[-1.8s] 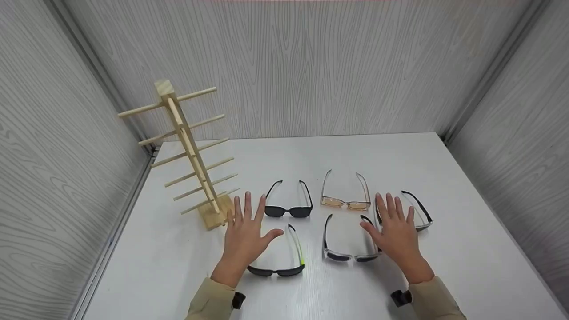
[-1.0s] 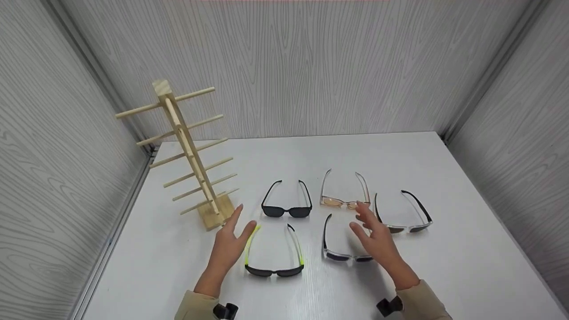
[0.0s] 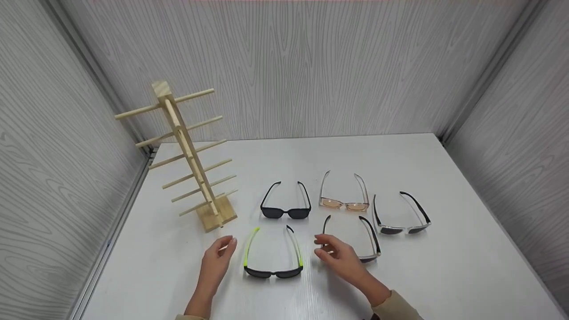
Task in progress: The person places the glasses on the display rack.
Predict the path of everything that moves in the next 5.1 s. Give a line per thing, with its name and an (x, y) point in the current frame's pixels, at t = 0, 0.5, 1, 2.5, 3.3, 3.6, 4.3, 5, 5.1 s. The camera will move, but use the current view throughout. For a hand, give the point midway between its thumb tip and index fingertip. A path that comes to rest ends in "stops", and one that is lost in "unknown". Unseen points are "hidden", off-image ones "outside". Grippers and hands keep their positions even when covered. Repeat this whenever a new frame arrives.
sunglasses with neon green arms: (273, 272) (273, 272) (272, 272) (269, 268) (258, 257) (251, 253) (236, 241) (227, 231) (225, 229)
left hand: (232, 232) (236, 246) (244, 252) (240, 257) (225, 249) (218, 247) (202, 237) (194, 229) (193, 228)
right hand: (310, 239) (302, 255) (296, 261) (287, 247) (276, 233) (267, 228) (253, 219) (243, 208) (242, 208)

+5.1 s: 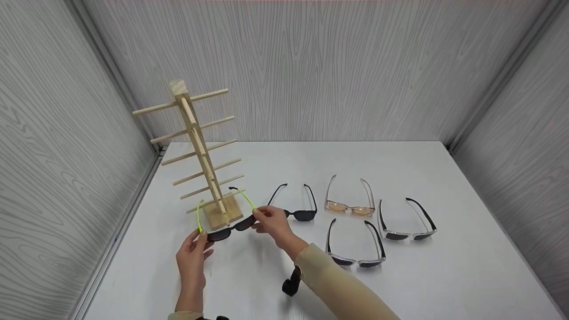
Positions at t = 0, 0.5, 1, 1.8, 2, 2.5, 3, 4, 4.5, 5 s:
left hand: (200, 225) (195, 220) (198, 218) (195, 218) (194, 220) (194, 229) (207, 235) (235, 236) (251, 232) (267, 227)
right hand: (249, 207) (243, 203) (245, 203) (245, 202) (246, 204) (251, 212) (260, 220) (289, 223) (315, 217) (349, 217)

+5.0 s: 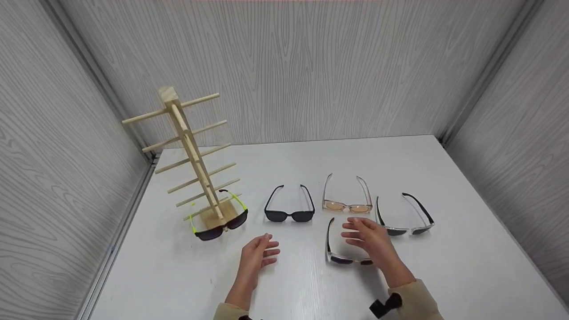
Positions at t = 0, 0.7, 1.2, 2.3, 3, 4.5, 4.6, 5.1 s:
silver sunglasses with black arms: (356, 260) (356, 260) (356, 260) (356, 259) (353, 256) (328, 242) (326, 241) (315, 239)
left hand: (266, 230) (301, 232) (316, 239) (327, 246) (322, 243) (294, 229) (291, 229) (281, 228)
right hand: (347, 215) (394, 225) (392, 238) (377, 246) (375, 240) (349, 225) (346, 225) (335, 222)

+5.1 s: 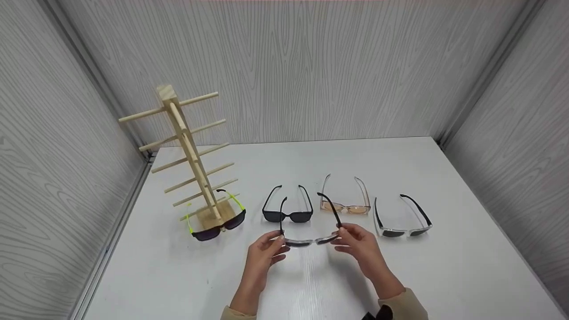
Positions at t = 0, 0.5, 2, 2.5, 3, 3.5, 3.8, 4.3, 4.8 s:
silver sunglasses with black arms: (314, 240) (299, 238) (258, 234) (244, 231) (230, 225) (220, 219) (219, 218) stops
left hand: (280, 229) (265, 229) (222, 235) (207, 233) (193, 226) (184, 220) (185, 218) (184, 214) (183, 219)
right hand: (334, 223) (320, 219) (274, 207) (260, 208) (248, 202) (238, 196) stops

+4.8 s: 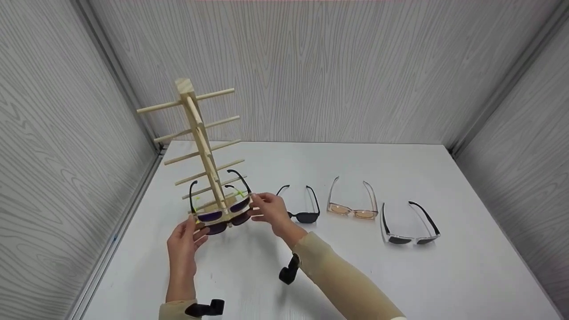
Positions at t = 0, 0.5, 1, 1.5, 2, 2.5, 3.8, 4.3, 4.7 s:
left hand: (192, 212) (197, 219) (208, 224) (225, 229) (237, 229) (248, 230) (266, 213) (266, 207) (268, 205)
right hand: (248, 193) (257, 197) (262, 207) (270, 217) (279, 229) (291, 231) (314, 217) (315, 212) (314, 211)

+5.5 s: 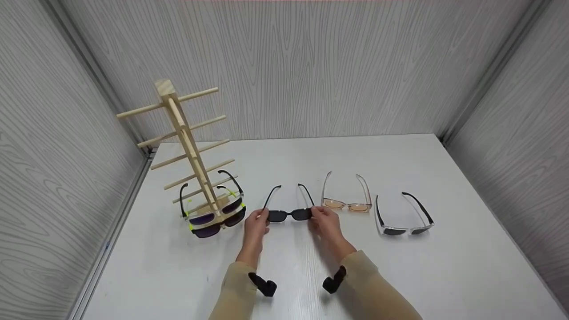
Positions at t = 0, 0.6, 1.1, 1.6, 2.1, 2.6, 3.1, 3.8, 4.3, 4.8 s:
all-black sunglasses: (290, 213) (292, 215) (293, 215) (295, 215) (295, 217) (293, 218) (292, 218) (281, 220) (269, 220) (253, 221)
left hand: (264, 206) (265, 206) (265, 206) (266, 207) (266, 210) (263, 213) (261, 214) (248, 219) (235, 221) (216, 223)
right hand: (308, 205) (311, 205) (313, 203) (315, 203) (315, 204) (314, 204) (314, 202) (301, 201) (290, 199) (275, 198)

